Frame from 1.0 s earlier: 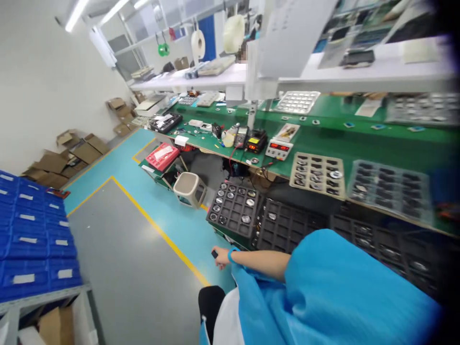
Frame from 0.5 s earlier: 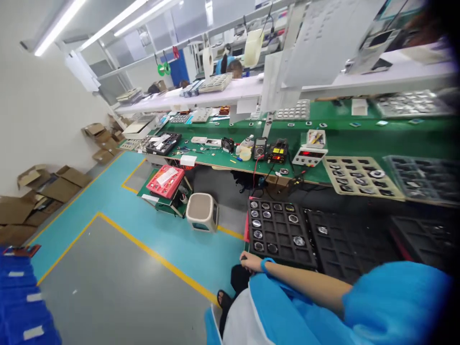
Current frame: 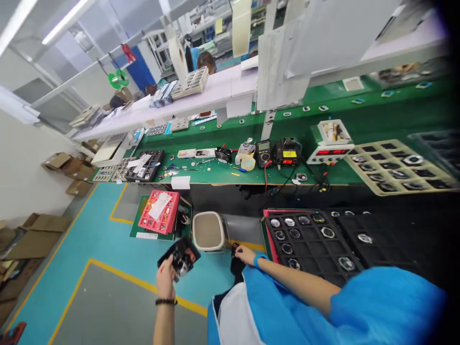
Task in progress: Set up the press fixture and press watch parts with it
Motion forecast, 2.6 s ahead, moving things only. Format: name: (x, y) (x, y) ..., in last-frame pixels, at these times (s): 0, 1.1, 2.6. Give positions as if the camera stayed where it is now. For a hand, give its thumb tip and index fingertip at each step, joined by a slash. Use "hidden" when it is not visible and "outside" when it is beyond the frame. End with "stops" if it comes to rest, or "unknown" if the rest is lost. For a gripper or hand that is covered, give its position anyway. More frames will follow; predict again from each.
black toggle press fixture with red handle: (180, 258) (213, 155) (223, 160)
small black block: (234, 249) (223, 184) hidden
left hand: (173, 252)/(167, 272) (221, 136)/(219, 141) (210, 172)/(211, 169)
right hand: (232, 250)/(234, 253) (223, 179)/(221, 185) (213, 182)/(217, 187)

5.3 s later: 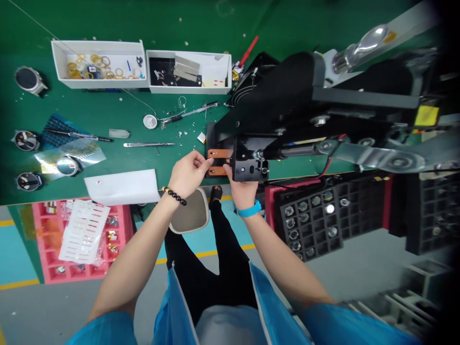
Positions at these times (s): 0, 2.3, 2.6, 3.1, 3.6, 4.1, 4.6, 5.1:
black toggle press fixture with red handle: (270, 127) (273, 138) stops
right hand: (224, 168)/(241, 155) (234, 213)/(228, 212) (251, 214)/(246, 214) (263, 217)/(259, 216) (265, 218)/(259, 215) (267, 218)/(259, 214) (257, 218)/(249, 214) (253, 222)/(246, 217)

